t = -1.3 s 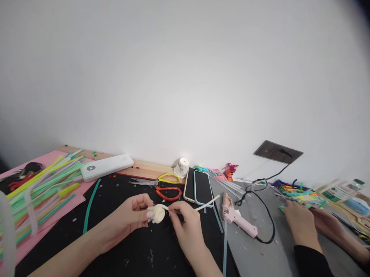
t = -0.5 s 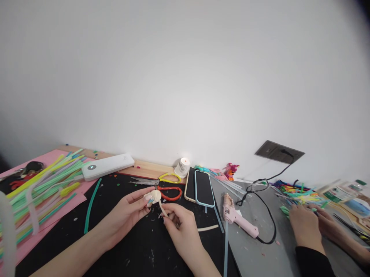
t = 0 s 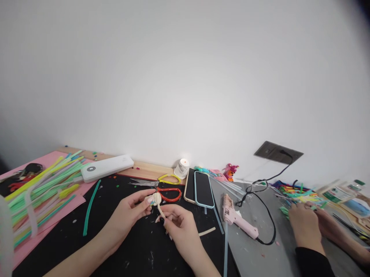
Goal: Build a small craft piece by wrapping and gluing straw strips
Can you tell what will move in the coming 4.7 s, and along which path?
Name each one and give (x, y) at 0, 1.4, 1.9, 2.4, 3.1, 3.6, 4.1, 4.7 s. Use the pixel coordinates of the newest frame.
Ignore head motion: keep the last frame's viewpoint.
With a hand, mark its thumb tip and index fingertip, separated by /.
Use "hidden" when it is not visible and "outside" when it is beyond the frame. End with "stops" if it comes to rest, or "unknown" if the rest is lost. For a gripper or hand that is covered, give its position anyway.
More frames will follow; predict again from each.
cream pipe-cleaner craft piece with trailing strip: (155, 199) (153, 195) (156, 203) (156, 207) (160, 219) (160, 221) (158, 224) (157, 204)
left hand: (153, 197)/(156, 190) (151, 198)/(151, 191) (157, 202)/(157, 196) (159, 206)/(157, 203) (159, 218)/(161, 218) (159, 220)/(158, 218) (161, 219)/(156, 215) (156, 201)/(150, 203)
right hand: (161, 221)/(157, 211) (167, 219)/(158, 217) (167, 219)/(157, 218) (167, 219)/(159, 216) (173, 213)/(167, 213) (172, 214)/(167, 213) (171, 214)/(165, 214) (165, 221)/(155, 218)

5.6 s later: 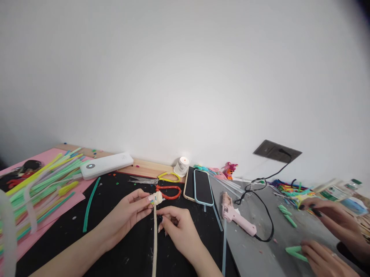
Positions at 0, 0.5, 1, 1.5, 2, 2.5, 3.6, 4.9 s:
cream pipe-cleaner craft piece with trailing strip: (156, 199) (161, 209) (162, 211) (161, 212) (162, 209) (162, 209) (162, 211) (163, 215)
left hand: (155, 197)/(150, 198) (159, 205)/(154, 208) (160, 207)/(155, 210) (161, 206)/(155, 210) (162, 208)/(157, 209) (162, 211)/(155, 210) (165, 210)/(156, 211) (165, 215)/(163, 212)
right hand: (163, 219)/(153, 217) (164, 218)/(162, 202) (163, 220)/(161, 211) (164, 220)/(161, 211) (163, 216)/(164, 211) (164, 214)/(166, 207) (162, 215)/(164, 212) (166, 221)/(165, 218)

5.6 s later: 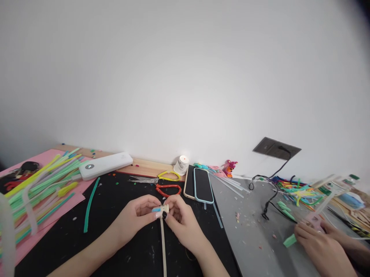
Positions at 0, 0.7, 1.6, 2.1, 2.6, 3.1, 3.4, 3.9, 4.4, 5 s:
cream pipe-cleaner craft piece with trailing strip: (162, 210) (162, 206) (161, 207) (161, 205) (161, 207) (161, 207) (161, 207) (155, 196) (153, 194) (149, 191)
left hand: (163, 212)/(162, 207) (159, 205)/(160, 203) (161, 210)/(160, 208) (161, 209)/(161, 204) (161, 210)/(161, 206) (162, 209)/(161, 206) (162, 208)/(161, 206) (153, 196)/(154, 193) (150, 196)/(151, 189) (146, 193)/(147, 187)
right hand: (164, 214)/(164, 208) (167, 212)/(164, 204) (167, 213)/(163, 207) (169, 214)/(162, 203) (168, 215)/(162, 205) (168, 214)/(162, 206) (168, 214)/(162, 205) (167, 213)/(167, 205) (166, 215)/(166, 211) (161, 221)/(154, 214)

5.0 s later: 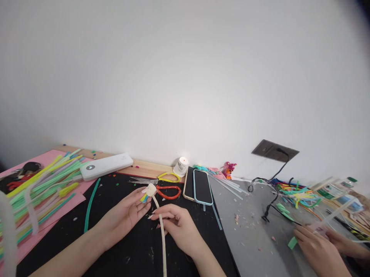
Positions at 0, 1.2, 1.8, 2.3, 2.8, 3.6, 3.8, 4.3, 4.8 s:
cream pipe-cleaner craft piece with trailing strip: (149, 192) (154, 201) (154, 198) (148, 189) (149, 191) (156, 206) (157, 211) (162, 217) (162, 216)
left hand: (146, 194)/(147, 188) (157, 199)/(155, 200) (156, 199)/(154, 198) (145, 190)/(147, 185) (147, 193)/(149, 189) (158, 207)/(156, 208) (159, 211)/(157, 212) (159, 216)/(164, 218) (161, 214)/(163, 216)
right hand: (160, 222)/(154, 215) (161, 221)/(150, 224) (161, 220)/(150, 223) (160, 222)/(151, 220) (160, 223)/(150, 223) (166, 216)/(159, 217) (168, 213)/(162, 215) (173, 209)/(167, 209) (175, 208)/(168, 208)

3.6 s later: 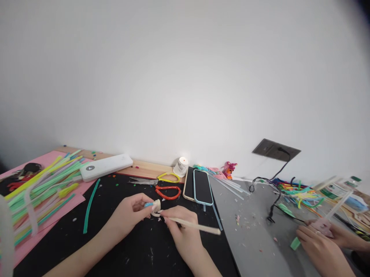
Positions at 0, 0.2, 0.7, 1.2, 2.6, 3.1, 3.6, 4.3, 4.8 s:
cream pipe-cleaner craft piece with trailing strip: (155, 206) (157, 212) (161, 218) (162, 217) (165, 229) (160, 210) (154, 192) (157, 205) (158, 205)
left hand: (158, 207)/(155, 208) (159, 212)/(157, 213) (159, 216)/(164, 218) (161, 215)/(162, 217) (162, 223)/(158, 226) (157, 204)/(155, 209) (150, 194)/(150, 191) (155, 199)/(156, 200) (158, 203)/(156, 202)
right hand: (165, 216)/(158, 217) (168, 214)/(162, 216) (173, 209)/(166, 210) (174, 208)/(167, 209) (166, 209)/(168, 212) (172, 206)/(177, 191) (172, 212)/(166, 211) (180, 205)/(173, 204) (183, 202)/(179, 190)

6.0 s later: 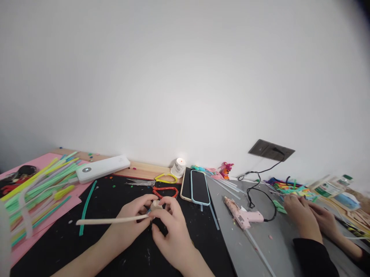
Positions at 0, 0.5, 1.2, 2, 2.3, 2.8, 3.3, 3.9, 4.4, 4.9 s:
cream pipe-cleaner craft piece with trailing strip: (155, 208) (154, 206) (152, 204) (152, 208) (150, 206) (151, 202) (153, 206) (154, 205) (151, 202) (152, 201)
left hand: (155, 214)/(160, 202) (157, 210)/(158, 198) (155, 206)/(156, 194) (157, 213)/(158, 203) (155, 209)/(154, 202) (154, 205)/(154, 196) (155, 209)/(156, 204) (154, 207)/(156, 200) (152, 203)/(152, 200) (148, 201)/(152, 205)
right hand: (160, 227)/(149, 214) (165, 221)/(158, 210) (167, 216)/(161, 216) (168, 213)/(160, 212) (163, 216)/(154, 215) (161, 219)/(153, 219) (166, 217)/(157, 217) (168, 216)/(161, 213) (215, 198)/(209, 193) (250, 219)/(238, 205)

